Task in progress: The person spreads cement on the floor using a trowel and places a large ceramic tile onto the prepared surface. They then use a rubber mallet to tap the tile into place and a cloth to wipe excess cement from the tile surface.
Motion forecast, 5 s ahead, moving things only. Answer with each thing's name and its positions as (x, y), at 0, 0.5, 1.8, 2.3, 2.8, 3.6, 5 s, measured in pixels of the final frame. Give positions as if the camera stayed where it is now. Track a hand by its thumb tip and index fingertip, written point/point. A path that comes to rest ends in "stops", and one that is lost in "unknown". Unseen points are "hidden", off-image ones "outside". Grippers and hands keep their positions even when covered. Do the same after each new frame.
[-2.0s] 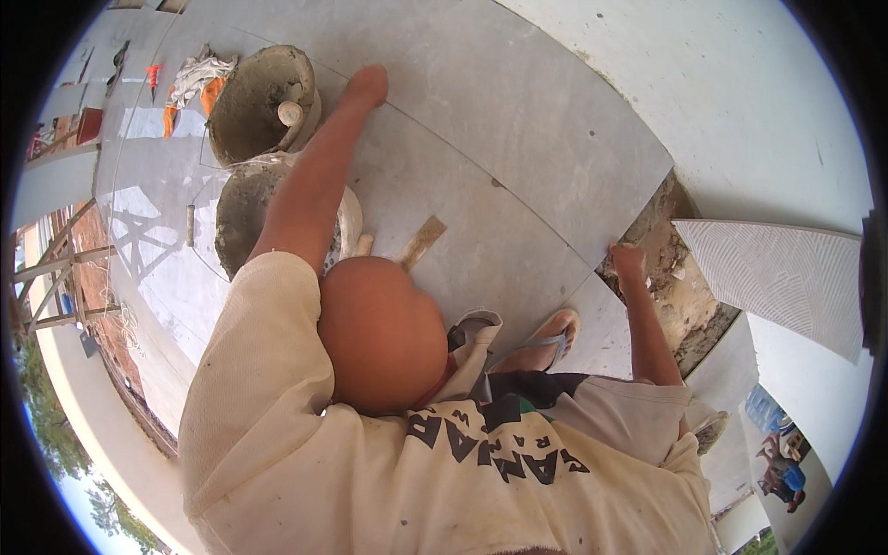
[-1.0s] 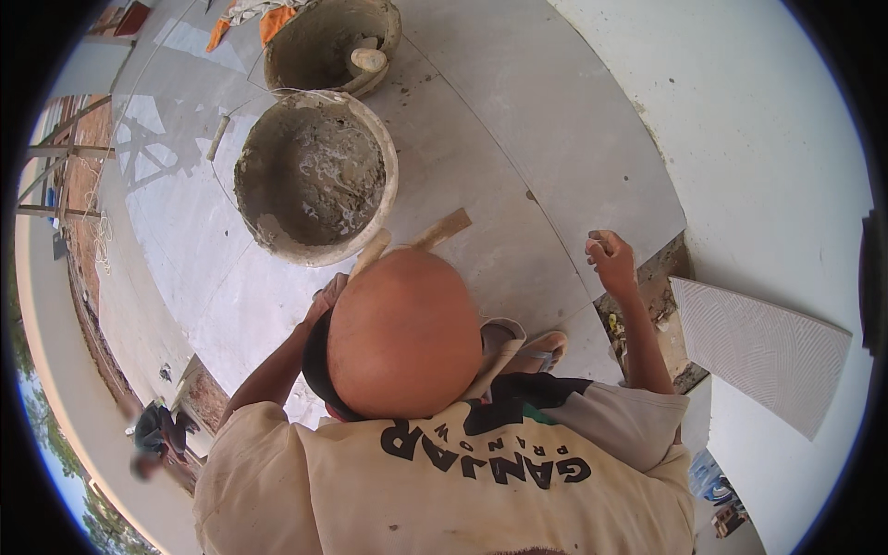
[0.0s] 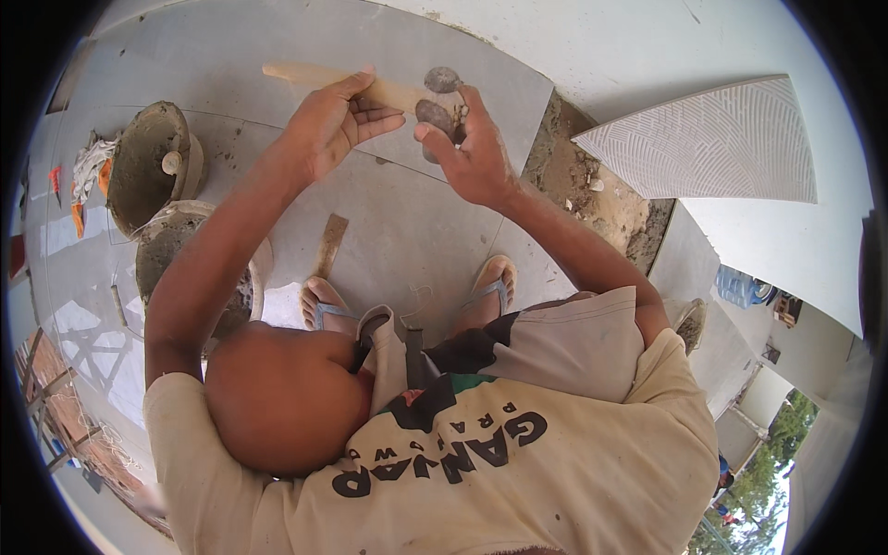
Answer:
hammer with wooden handle: (386, 93) (513, 49) (300, 17) (264, 41) (265, 44) outside (515, 106)
left hand: (367, 65)/(381, 89) (334, 96)/(315, 66) unknown
right hand: (425, 125)/(441, 93) (527, 36)/(559, 18) outside (239, 21)/(233, 7) (238, 33)/(240, 12) outside (522, 83)/(550, 57)

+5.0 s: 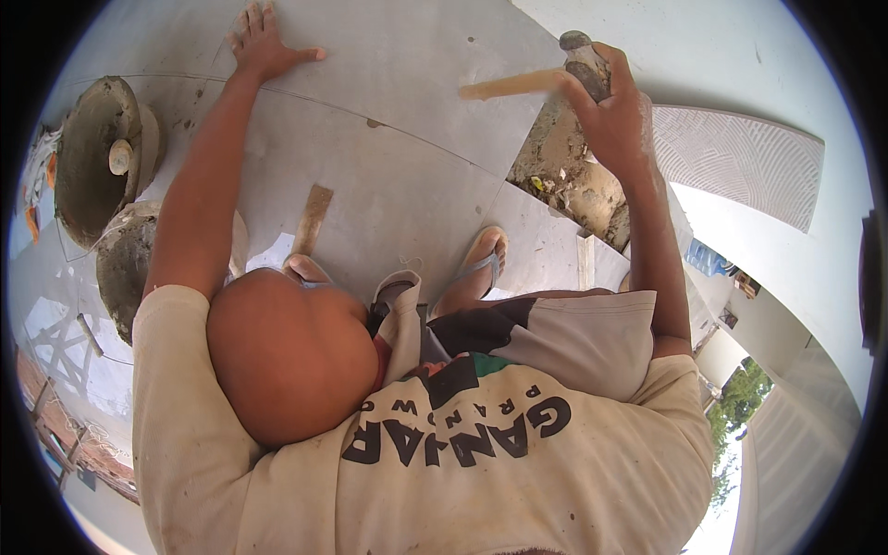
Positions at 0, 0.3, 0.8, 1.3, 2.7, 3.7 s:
hammer with wooden handle: (538, 82) (533, 80) (452, 71) outside outside outside
right hand: (569, 73)/(599, 47) (556, 76)/(585, 52) (480, 68)/(506, 21) outside outside outside

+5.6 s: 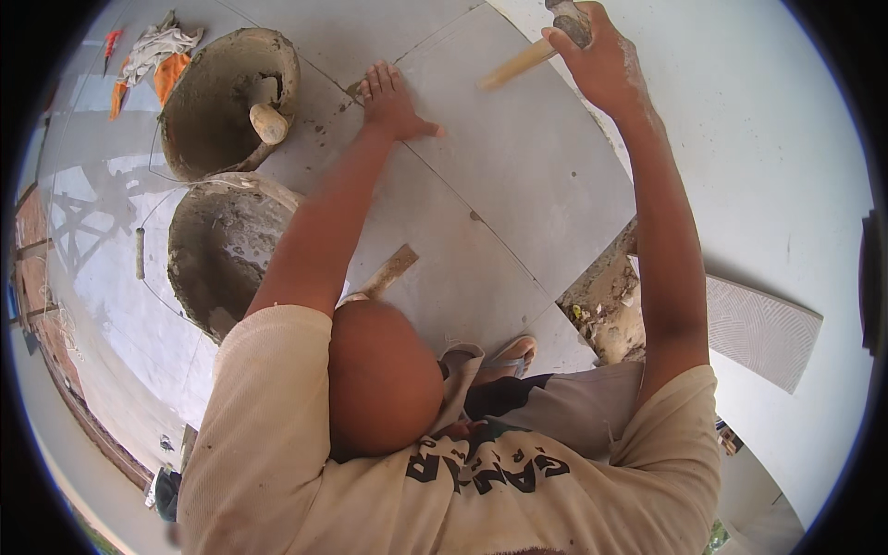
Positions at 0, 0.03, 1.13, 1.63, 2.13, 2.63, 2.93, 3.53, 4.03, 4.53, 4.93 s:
hammer with wooden handle: (533, 55) (527, 57) (649, 248) (680, 227) (670, 201) (671, 181) (663, 166) (650, 178) (648, 190) (645, 181) (613, 131)
left hand: (438, 130)/(391, 66) (433, 128)/(385, 66) (452, 203)/(478, 126) unknown
right hand: (549, 20)/(547, 3) (554, 29)/(553, 12) (665, 251)/(688, 236) (695, 228)/(715, 222) (693, 214)/(697, 198) (697, 179)/(702, 163) (693, 164)/(696, 148) (691, 171)/(693, 155) (690, 194)/(689, 183) (685, 187)/(686, 172) (645, 116)/(671, 105)

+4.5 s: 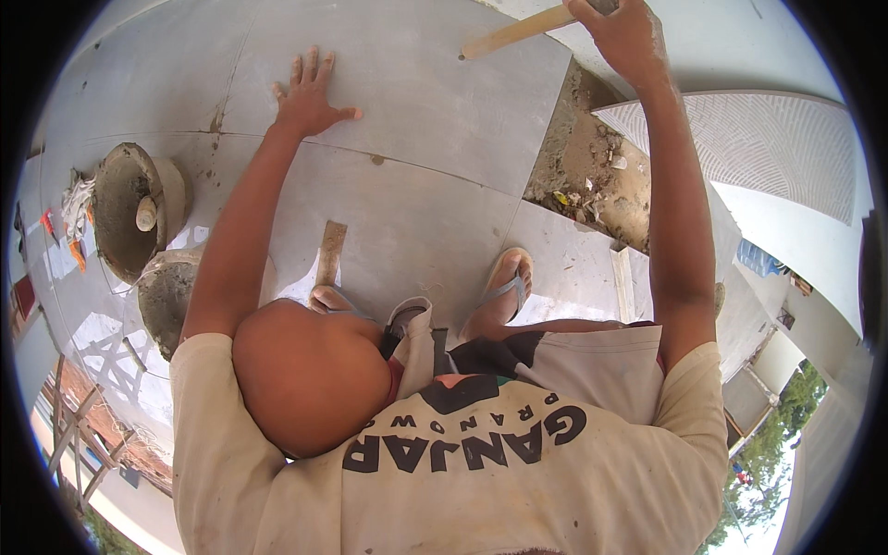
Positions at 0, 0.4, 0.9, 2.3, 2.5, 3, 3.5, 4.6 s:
hammer with wooden handle: (538, 24) outside outside outside outside outside (510, 29) (562, 120)
right hand: (593, 7)/outside outside outside outside outside outside (531, 13)/outside (592, 123)/(623, 104)

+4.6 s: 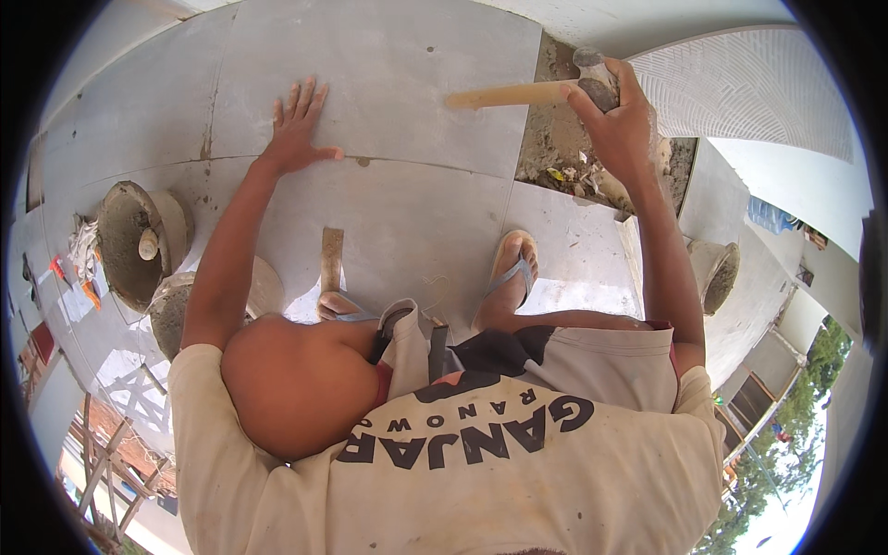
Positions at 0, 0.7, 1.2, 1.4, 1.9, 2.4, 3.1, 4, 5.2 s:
hammer with wooden handle: (534, 93) (437, 110) (430, 134) (410, 122) (285, 38) (358, 55) (441, 103) (423, 192) (447, 181)
white and orange cloth: (85, 254) (85, 254) (85, 254) (85, 254) (85, 254) (85, 254) (85, 254) (87, 250) (76, 168)
right hand: (564, 90)/(594, 67) (473, 126)/(501, 78) (465, 134)/(486, 88) (440, 120)/(460, 73) (355, 7)/(378, 3) (405, 28)/(428, 21) (500, 88)/(510, 87) (482, 163)/(490, 164) (526, 172)/(530, 173)

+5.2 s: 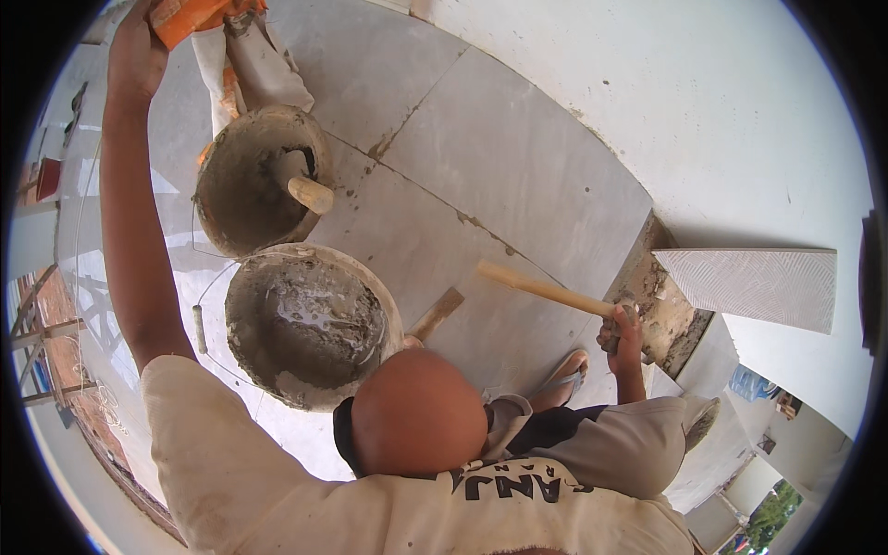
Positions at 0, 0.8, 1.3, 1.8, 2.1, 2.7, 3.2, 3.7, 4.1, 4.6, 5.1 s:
hammer with wooden handle: (558, 293) (563, 314) (574, 290) (617, 256) (622, 243) (589, 237) (586, 250) (552, 260) (556, 261) (568, 248) (594, 239)
white and orange cloth: (243, 49) (338, 73) (399, 168) (509, 327) (515, 295) (504, 296) (504, 296) (504, 296) (504, 296) (519, 299) (516, 267)
bucket of wet cement: (312, 326) (312, 326) (312, 326) (312, 326) (312, 326) hidden hidden (238, 351) stops
cement bucket with trowel: (264, 180) (264, 180) (264, 180) (264, 180) (264, 180) (264, 180) (264, 180) (255, 184) (196, 229) (197, 242) (197, 242)
left hand: (159, 7)/outside (364, 94)/(338, 84) (441, 187)/(421, 171) (547, 333)/(523, 320) (515, 252)/(494, 235) unknown
right hand: (619, 308)/(618, 309) (621, 338)/(620, 337) (633, 313)/(632, 311) (664, 295)/(661, 293) (668, 288)/(662, 286) (647, 270)/(643, 268) (640, 284)/(637, 284) (610, 277)/(611, 275) (611, 281)/(609, 281) (617, 276)/(617, 274) (641, 275)/(639, 276)

